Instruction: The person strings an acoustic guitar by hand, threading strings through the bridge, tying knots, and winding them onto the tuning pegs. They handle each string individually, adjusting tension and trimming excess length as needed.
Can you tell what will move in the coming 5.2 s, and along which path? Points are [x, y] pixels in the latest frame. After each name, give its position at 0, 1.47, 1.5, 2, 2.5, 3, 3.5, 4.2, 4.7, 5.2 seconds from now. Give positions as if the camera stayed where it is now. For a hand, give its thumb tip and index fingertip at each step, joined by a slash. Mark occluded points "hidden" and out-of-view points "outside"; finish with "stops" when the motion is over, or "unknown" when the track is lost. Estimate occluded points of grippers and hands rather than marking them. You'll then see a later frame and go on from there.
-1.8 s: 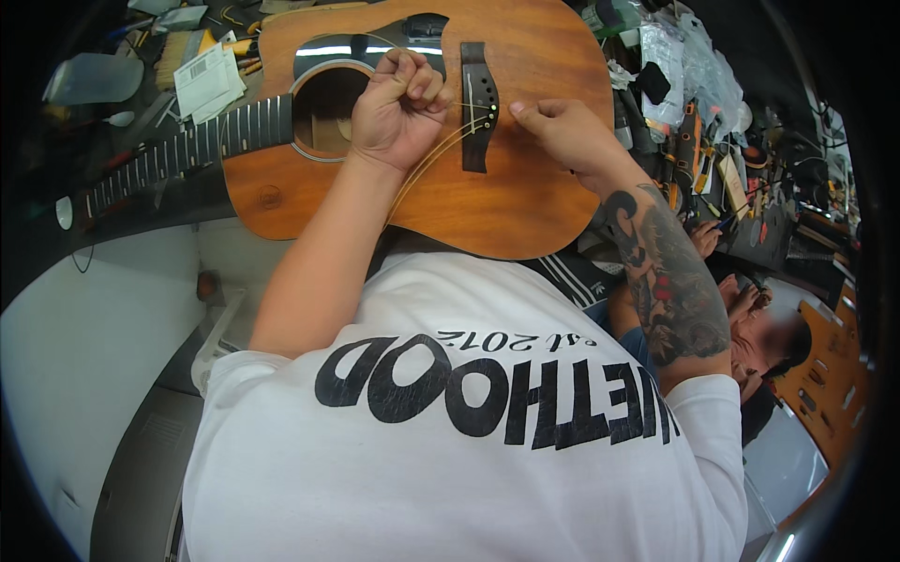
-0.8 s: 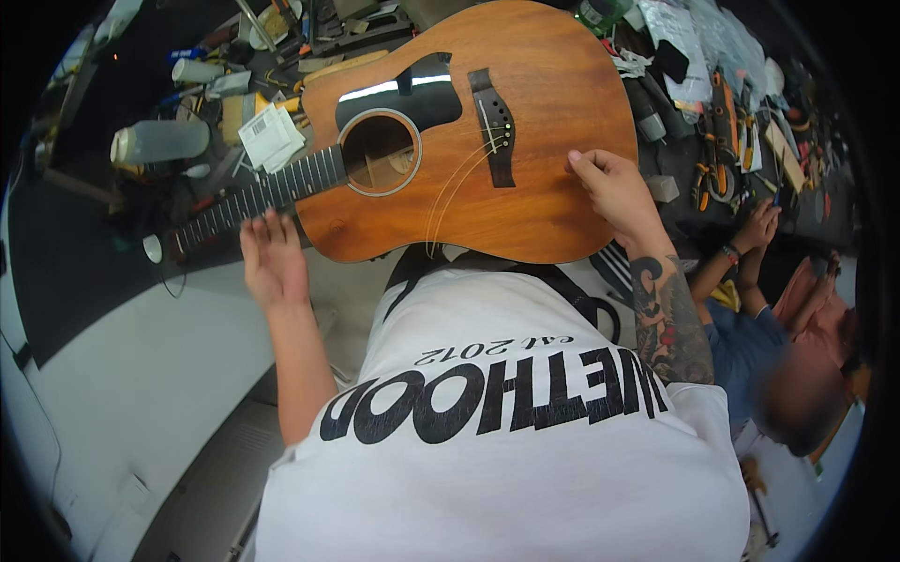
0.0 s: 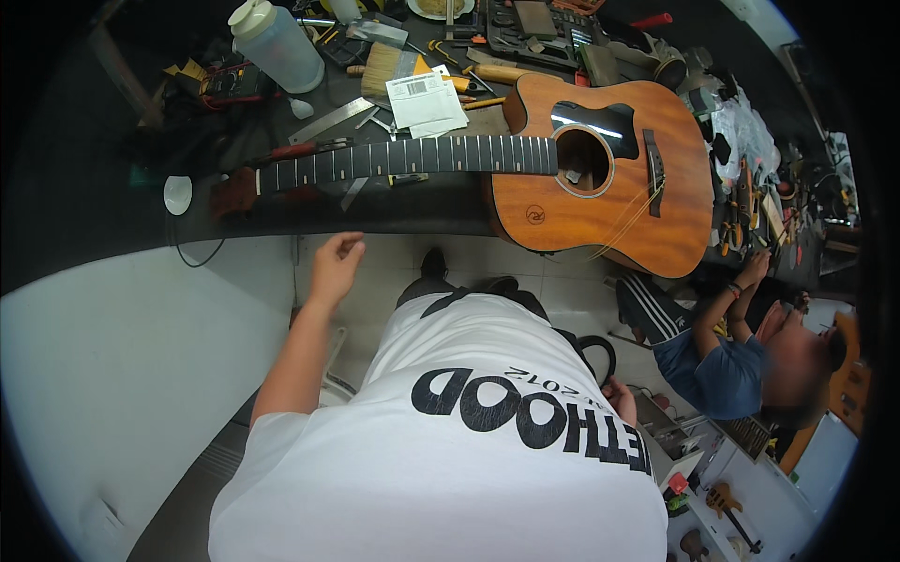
white paper string envelope: [423, 98] [603, 466] [591, 482] outside outside [611, 497] [617, 505] stops
coiled bronze guitar string: hidden hidden hidden hidden outside outside outside outside [573, 512] [565, 489]
left hand: [359, 245]/[358, 235] [598, 465]/[609, 439] [592, 483]/[604, 456] [556, 528]/[561, 533] [565, 529]/[569, 531] [611, 483]/[617, 475] [593, 481]/[591, 475] [563, 556]/[559, 558] [580, 498]/[577, 498] [517, 494]/[540, 492]
right hand: [613, 380]/[610, 378] [567, 491]/[600, 489] [564, 495]/[597, 495] [533, 561]/outside outside [503, 549]/[500, 542] outside outside [562, 524]/[548, 523] [565, 506]/[544, 509]

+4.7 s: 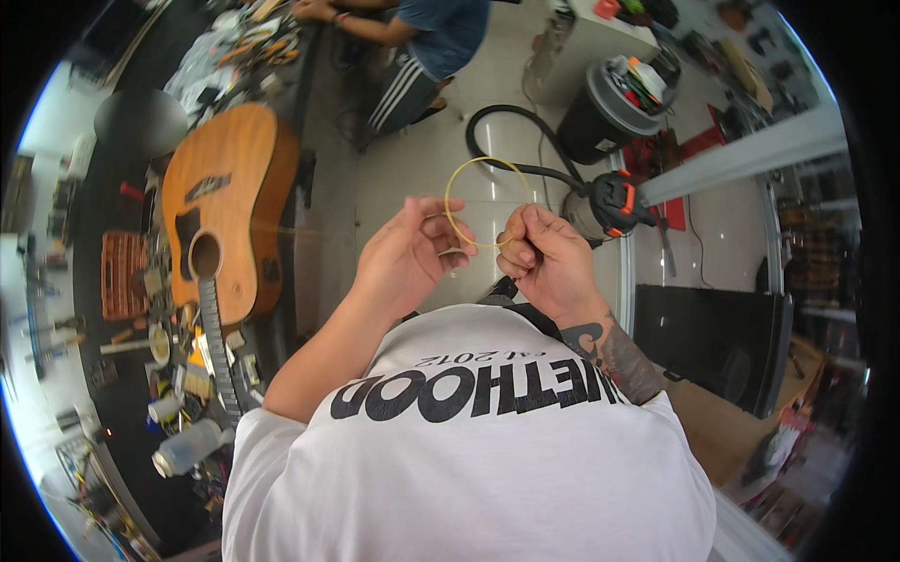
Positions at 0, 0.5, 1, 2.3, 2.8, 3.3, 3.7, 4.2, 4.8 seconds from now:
coiled bronze guitar string: [488, 202] [354, 273] [447, 255] [466, 242] [445, 249] [436, 237] [437, 238] [429, 281] [455, 217]
left hand: [430, 212]/[459, 204] [356, 340]/[353, 310] [449, 310]/[433, 281] [439, 274]/[444, 272] [425, 276]/[430, 274] [394, 273]/[414, 270] [402, 289]/[420, 267] [434, 284]/[421, 259] [284, 319]/[343, 221]
right hand: [531, 206]/[520, 235] [409, 251]/[405, 288] [491, 248]/[490, 283] [481, 288]/[478, 282] [457, 278]/[454, 278] [472, 214]/[455, 246] [474, 212]/[478, 254] [459, 304]/[469, 307] [483, 193]/[484, 236]

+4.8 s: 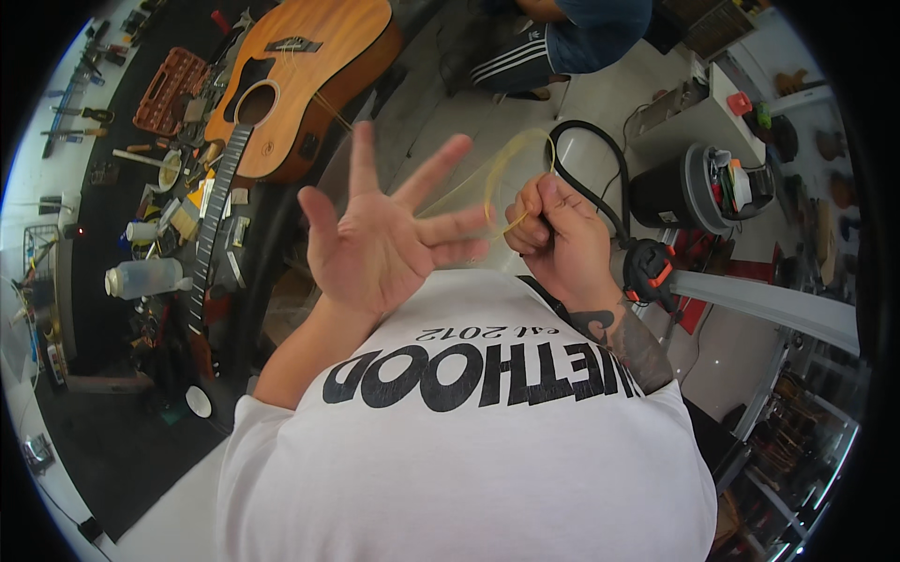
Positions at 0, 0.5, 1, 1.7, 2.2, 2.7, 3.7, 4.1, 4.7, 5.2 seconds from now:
coiled bronze guitar string: [517, 180] [461, 193] [438, 207] [458, 206] [444, 235] [457, 259] [428, 293] [436, 297] [427, 295] [429, 287]
left hand: [300, 179]/[411, 120] [386, 212]/[451, 190] [413, 175]/[348, 146] [364, 194]/[328, 136] [421, 207]/[431, 224] [438, 226]/[452, 246] [414, 257]/[425, 270] [426, 263]/[435, 263] [418, 279]/[426, 285] [369, 274]/[399, 292]
right hand: [555, 173]/[533, 213] [505, 181]/[509, 228] [469, 205]/[478, 247] [483, 207]/[506, 242] [472, 249]/[479, 266] [441, 299]/[433, 296] [475, 309]/[467, 304] [411, 315]/[404, 304] [464, 289]/[463, 300] [481, 266]/[470, 292]

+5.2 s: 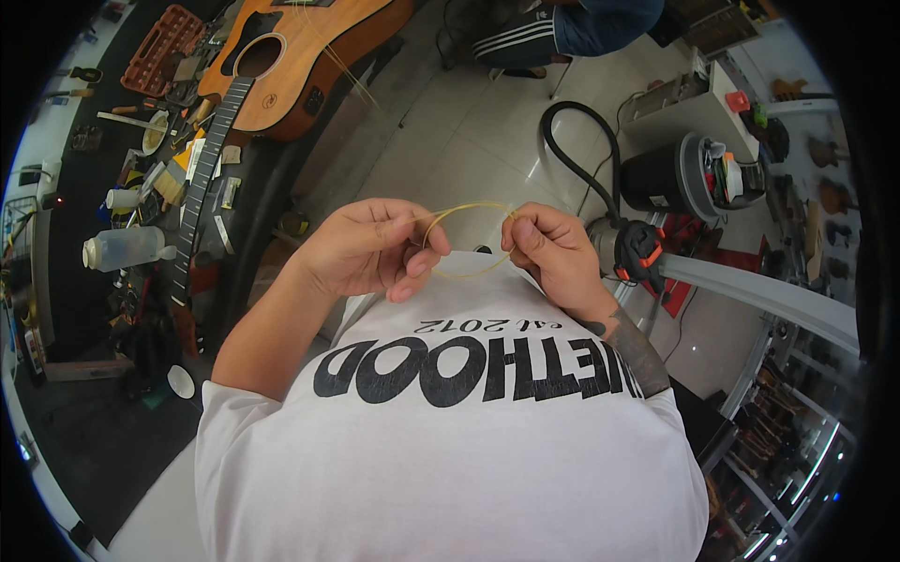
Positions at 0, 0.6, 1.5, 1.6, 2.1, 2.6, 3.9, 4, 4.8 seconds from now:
coiled bronze guitar string: [468, 239] [446, 206] [352, 136] [339, 146] [359, 199] [390, 171] outside outside outside
left hand: [408, 220]/[439, 242] [425, 180]/[417, 167] [356, 118]/[377, 120] [369, 126]/[379, 119] [365, 175]/[376, 169] [403, 184]/[402, 196] outside outside outside
right hand: [521, 221]/[504, 249] [488, 201]/[466, 226] [514, 179]/[500, 180] [522, 185]/[506, 185] [520, 251]/[530, 241] [371, 152]/[388, 130] outside outside outside

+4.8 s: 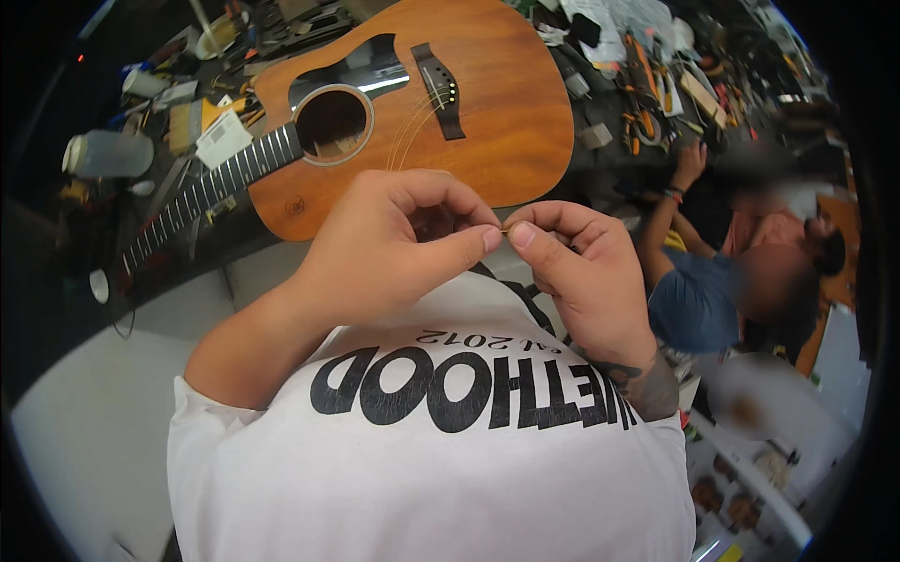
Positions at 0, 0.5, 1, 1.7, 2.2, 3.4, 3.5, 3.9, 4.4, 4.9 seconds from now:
coiled bronze guitar string: [501, 230] [536, 225] [486, 226] [447, 261] [376, 257] [421, 92] [422, 93] [430, 92] [435, 92] [439, 94]
black bridge pin: hidden hidden hidden hidden hidden hidden hidden [497, 92] [467, 84] [461, 85]
left hand: [493, 243]/[488, 233] [529, 231]/[521, 229] [473, 246]/[466, 229] [439, 265]/[435, 253] [371, 266]/[361, 251] [413, 90]/[409, 100] [413, 91]/[409, 101] [423, 88]/[422, 97] [428, 91]/[430, 101] [431, 95]/[433, 106]
right hand: [519, 233]/[500, 231] [544, 222]/[530, 223] [491, 227]/[480, 223] [458, 260]/[451, 259] [385, 256]/[377, 256] [502, 77]/[477, 85] [500, 80]/[478, 86] [489, 97]/[476, 93] [467, 91]/[466, 89] [464, 83]/[457, 83]

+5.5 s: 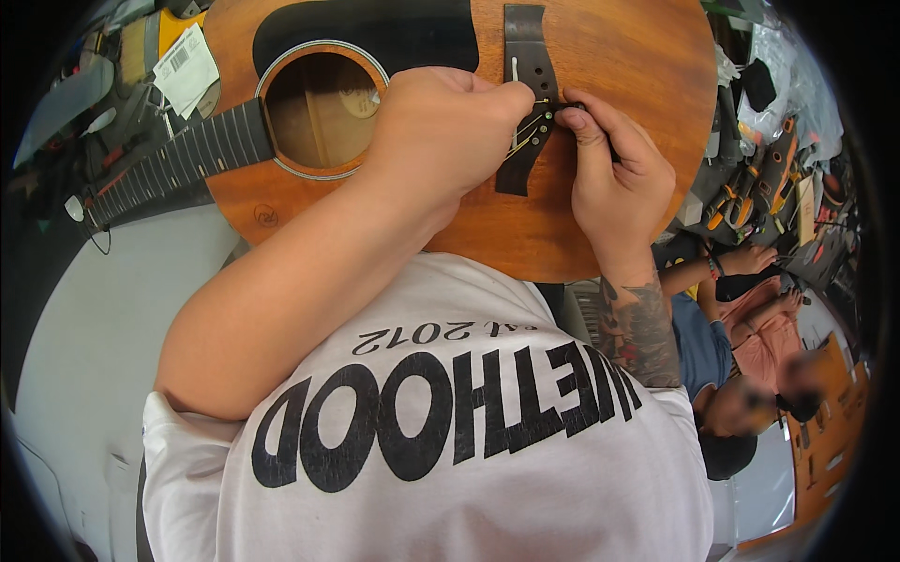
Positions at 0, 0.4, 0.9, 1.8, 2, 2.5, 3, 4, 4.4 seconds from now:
coiled bronze guitar string: [537, 103] [540, 102] [541, 100] [539, 111] [541, 118] [469, 176] stops
left hand: [525, 99]/[515, 119] [527, 100]/[515, 121] [530, 100]/[516, 121] [539, 101]/[529, 114] [531, 105]/[524, 117] [532, 100]/[521, 110] [535, 102]/[525, 111] [541, 101]/[533, 109] [545, 98]/[539, 105]
right hand: [574, 111]/[572, 92] [575, 111]/[574, 93] [570, 112]/[568, 95] [563, 118]/[560, 95] [562, 118]/[561, 98] [567, 113]/[563, 94] [567, 121]/[561, 94] [572, 107]/[574, 105] [573, 98]/[580, 108]

